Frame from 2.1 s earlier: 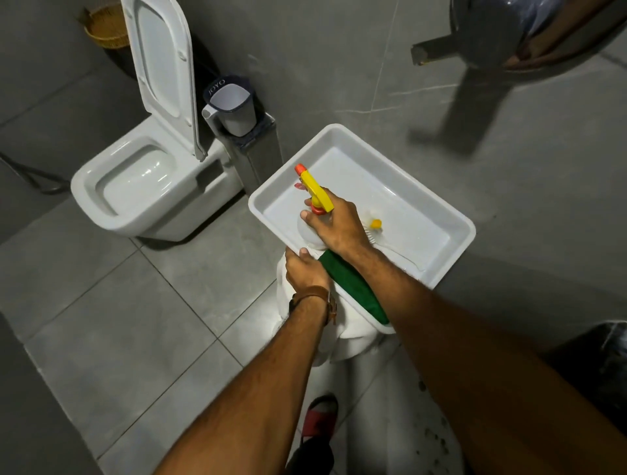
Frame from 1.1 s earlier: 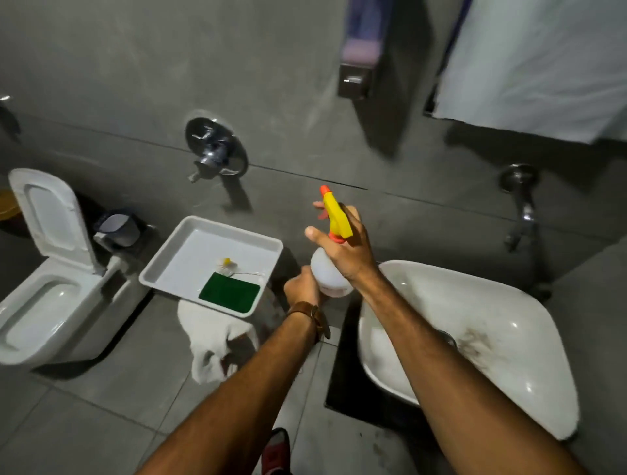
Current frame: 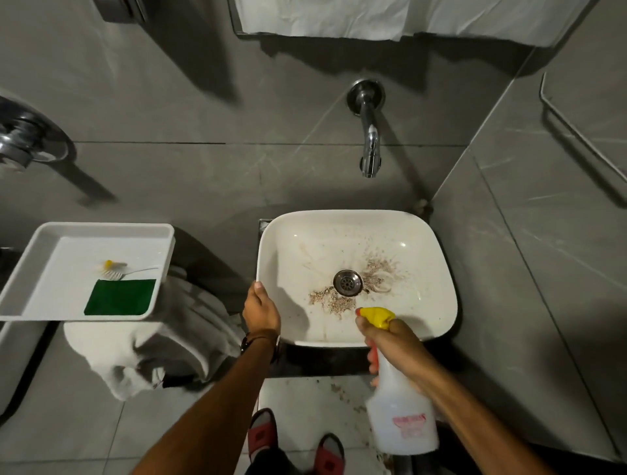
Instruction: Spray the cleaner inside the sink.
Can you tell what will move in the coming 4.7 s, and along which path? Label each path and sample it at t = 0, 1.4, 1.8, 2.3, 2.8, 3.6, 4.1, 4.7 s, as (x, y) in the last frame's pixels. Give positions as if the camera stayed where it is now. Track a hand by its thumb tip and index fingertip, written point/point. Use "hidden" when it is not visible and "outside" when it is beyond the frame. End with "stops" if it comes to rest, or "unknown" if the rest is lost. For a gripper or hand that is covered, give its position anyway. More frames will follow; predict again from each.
white spray bottle with yellow trigger head: (396, 390) (360, 327) (399, 415) (444, 408) (393, 382) (380, 373) (406, 364) (425, 322)
right hand: (357, 317)/(355, 321) (335, 262)/(333, 270) (348, 340)/(346, 335) (407, 328)/(404, 321) (358, 309)/(363, 322) (344, 304)/(351, 322) (385, 298)/(387, 301) (408, 258)/(405, 258)

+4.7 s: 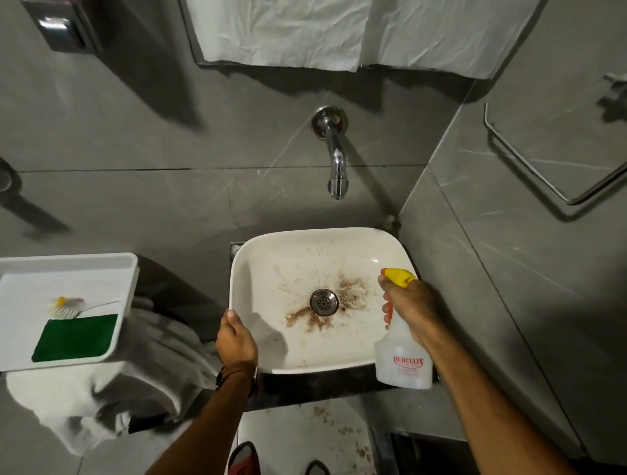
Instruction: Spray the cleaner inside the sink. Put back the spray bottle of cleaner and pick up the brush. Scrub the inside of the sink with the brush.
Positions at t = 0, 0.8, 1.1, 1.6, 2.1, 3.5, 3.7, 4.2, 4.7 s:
white spray bottle with yellow trigger head: (402, 338) (95, 301) (17, 320) (11, 331) stops
white and yellow scrub brush: (75, 309) (75, 309) (75, 309) (75, 309) (81, 308) (254, 267) (317, 289) (331, 287) (343, 329)
left hand: (227, 312)/(235, 313) outside outside outside outside (199, 285)/(195, 278) (236, 297)/(227, 286) (235, 304)/(226, 293) (234, 305)/(228, 294)
right hand: (381, 276)/(378, 275) (3, 292)/outside outside outside (94, 301)/(96, 299) (269, 279)/(266, 277) (328, 296)/(326, 300) (330, 300)/(327, 302) (339, 343)/(336, 342)

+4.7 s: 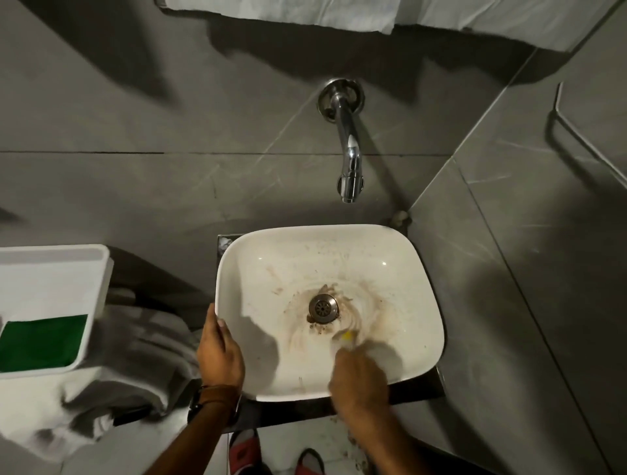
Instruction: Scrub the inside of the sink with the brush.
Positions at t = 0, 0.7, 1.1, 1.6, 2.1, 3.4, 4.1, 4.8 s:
white and yellow scrub brush: (346, 346) (392, 314) (251, 286) (307, 255) (375, 309) (267, 352) (342, 269) (376, 342)
right hand: (341, 364)/(338, 361) (393, 334)/(392, 333) (265, 316)/(260, 296) (296, 287)/(302, 257) (367, 330)/(369, 330) (285, 376)/(283, 373) (346, 289)/(344, 291) (376, 349)/(373, 342)

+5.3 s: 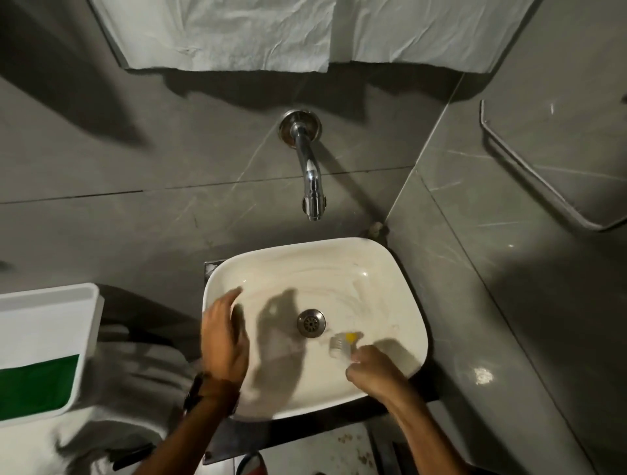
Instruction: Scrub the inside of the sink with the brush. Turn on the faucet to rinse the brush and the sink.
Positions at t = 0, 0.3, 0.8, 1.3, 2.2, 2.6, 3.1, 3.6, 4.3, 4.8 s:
white and yellow scrub brush: (346, 351) (327, 281) (330, 260) (329, 262) (329, 244) (297, 344) (282, 283) (385, 318) (383, 337) (338, 259)
left hand: (238, 309)/(241, 292) (306, 204)/(307, 196) (327, 182)/(303, 204) (335, 195)/(308, 196) (325, 203)/(314, 198) (236, 255)/(242, 260) (209, 321)/(208, 307) (205, 322)/(205, 309) (205, 346)/(204, 335) (205, 346)/(201, 334)
right hand: (354, 371)/(351, 367) (340, 286)/(338, 293) (336, 256)/(337, 273) (337, 264)/(336, 272) (345, 240)/(341, 247) (303, 352)/(304, 348) (266, 311)/(272, 292) (395, 324)/(396, 325) (392, 338)/(393, 336) (360, 250)/(359, 251)

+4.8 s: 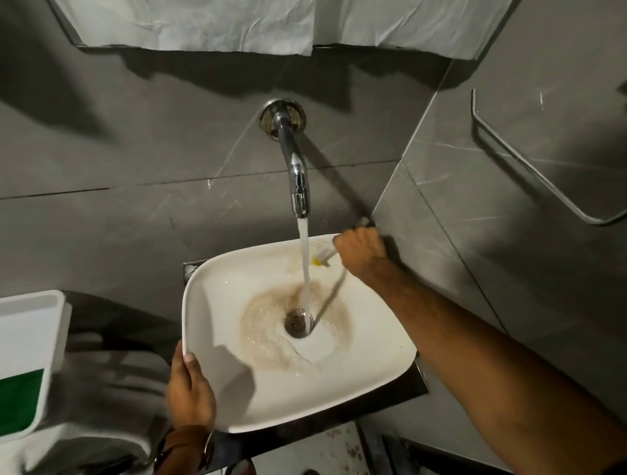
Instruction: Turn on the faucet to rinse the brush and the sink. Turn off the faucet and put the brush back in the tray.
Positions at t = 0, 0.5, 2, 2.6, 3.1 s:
white and yellow scrub brush: (325, 257) (312, 343) (327, 257) (315, 306) (15, 349)
chrome faucet handle: (300, 202) (300, 202) (300, 200) (294, 183) (294, 183)
left hand: (186, 355)/(181, 341) (216, 294)/(211, 281) (326, 196)/(297, 196) (222, 265)/(232, 269) outside
right hand: (348, 246)/(346, 248) (321, 357)/(327, 362) (334, 271)/(340, 276) (328, 313)/(325, 318) (52, 337)/(47, 337)

